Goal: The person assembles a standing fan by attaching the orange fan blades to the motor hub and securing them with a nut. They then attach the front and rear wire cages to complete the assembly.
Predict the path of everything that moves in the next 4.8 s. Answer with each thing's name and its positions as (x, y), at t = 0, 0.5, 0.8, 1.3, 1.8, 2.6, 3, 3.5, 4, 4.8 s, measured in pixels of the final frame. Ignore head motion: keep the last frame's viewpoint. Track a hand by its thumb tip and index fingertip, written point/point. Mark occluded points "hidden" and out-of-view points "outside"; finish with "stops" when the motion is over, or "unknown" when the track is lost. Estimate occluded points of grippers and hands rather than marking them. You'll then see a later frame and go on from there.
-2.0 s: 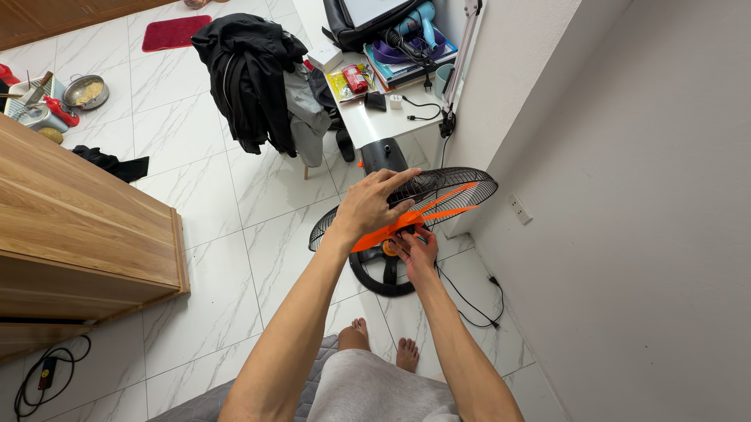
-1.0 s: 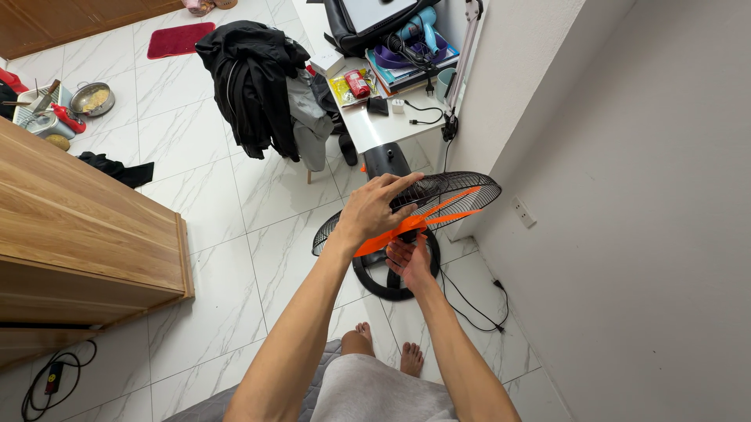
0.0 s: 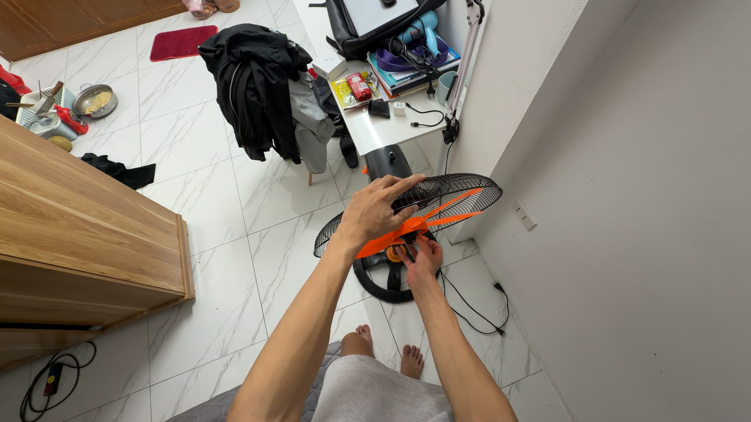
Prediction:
left hand: (417, 211)/(421, 177) (415, 209)/(420, 175) (417, 210)/(421, 176) (418, 241)/(427, 229) (387, 228)/(387, 226) (387, 225)/(391, 220) stops
right hand: (418, 237)/(424, 242) (409, 243)/(417, 236) (420, 235)/(412, 234) (415, 231)/(408, 229) (414, 239)/(409, 238) (418, 234)/(403, 242) (415, 238)/(404, 247) (416, 234)/(401, 246) (406, 236)/(402, 235) (415, 234)/(397, 245)

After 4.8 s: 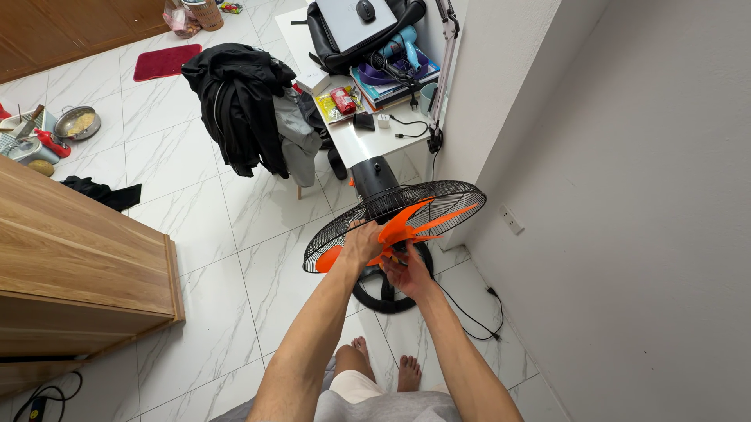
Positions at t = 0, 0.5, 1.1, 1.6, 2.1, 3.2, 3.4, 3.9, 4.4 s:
left hand: (382, 236)/(387, 227) (377, 238)/(383, 230) (374, 242)/(378, 238) (375, 242)/(377, 238) (372, 244)/(374, 241) (381, 246)/(380, 240) (386, 247)/(393, 233) (391, 247)/(392, 240) (391, 246)/(390, 239)

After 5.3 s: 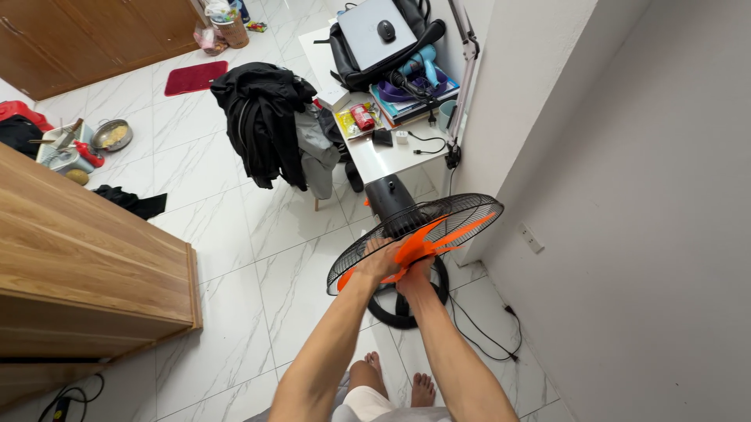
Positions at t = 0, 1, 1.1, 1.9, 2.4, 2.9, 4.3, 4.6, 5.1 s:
left hand: (401, 262)/(410, 238) (418, 259)/(404, 253) (421, 254)/(406, 251) (399, 300)/(397, 286) outside outside outside outside outside
right hand: (434, 246)/(397, 240) (405, 247)/(390, 246) (404, 246)/(391, 245) (436, 304)/(441, 312) (459, 405)/(460, 409) outside outside outside outside

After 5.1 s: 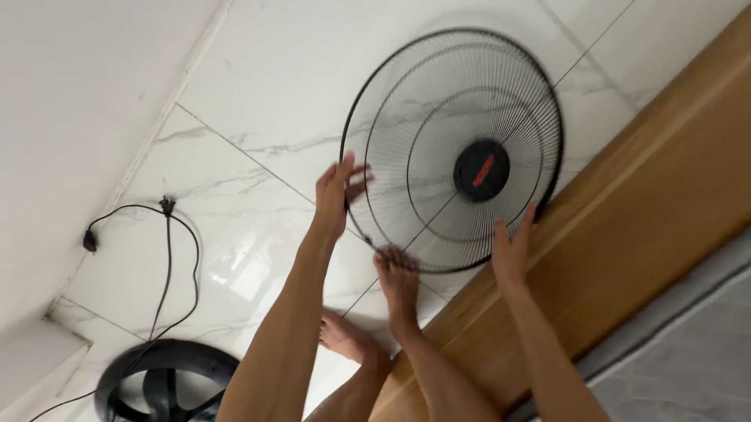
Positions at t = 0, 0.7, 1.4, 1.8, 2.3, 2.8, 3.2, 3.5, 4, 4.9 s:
front wire cage: (455, 152) (404, 338) hidden hidden hidden hidden hidden hidden hidden hidden
round black logo cap: (481, 170) (386, 365) hidden hidden hidden hidden hidden hidden hidden hidden
left hand: (351, 155)/(360, 170) outside unknown
right hand: (501, 218)/(532, 201) outside/(586, 350) unknown

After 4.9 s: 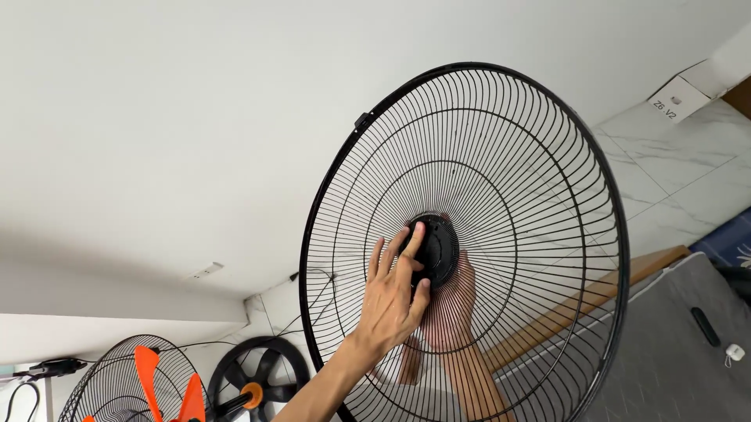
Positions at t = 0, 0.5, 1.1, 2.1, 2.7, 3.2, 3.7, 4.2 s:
front wire cage: (455, 249) (452, 249) (442, 246) (430, 249) (394, 257) (312, 291) (280, 313) (255, 317)
round black logo cap: (431, 250) (427, 250) (421, 246) (415, 248) (407, 277) (458, 284) (503, 258) (522, 219)
left hand: (425, 282)/(416, 240) (420, 284)/(410, 243) (418, 283)/(413, 267) (447, 321)/(430, 272) (397, 352)/(398, 340) (205, 385)/(223, 372) outside/(191, 419) outside
right hand: (451, 256)/(429, 242) (449, 256)/(426, 240) (445, 252)/(420, 238) (439, 248)/(408, 237) (431, 255)/(403, 252) (485, 260)/(450, 243) (500, 258)/(485, 240) (558, 223)/(510, 184)

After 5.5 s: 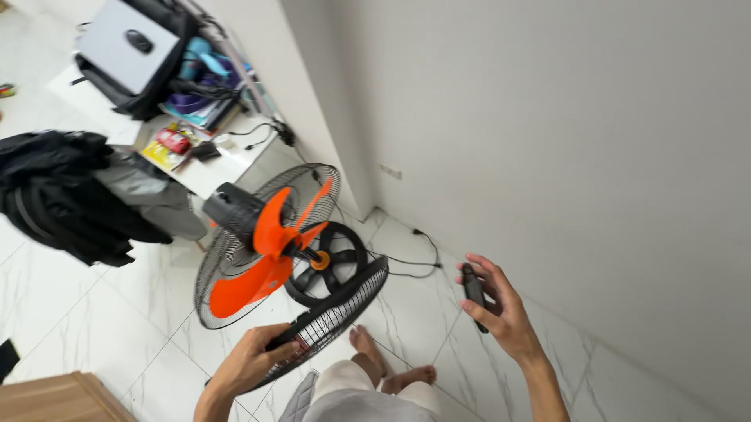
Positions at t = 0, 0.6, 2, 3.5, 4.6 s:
front wire cage: (317, 328) (297, 380) (326, 322) (275, 358) (313, 312)
round black logo cap: (474, 298) (326, 190) (249, 180) (160, 189) (160, 189)
left hand: (297, 343)/(292, 349) (276, 404)/(278, 404) (309, 382)/(311, 397) (258, 386)/(245, 408) (279, 358)/(261, 384)
right hand: (461, 301)/(467, 258) (320, 165)/(316, 163) (255, 175)/(258, 166) (344, 255)/(343, 247) (381, 222)/(380, 209)

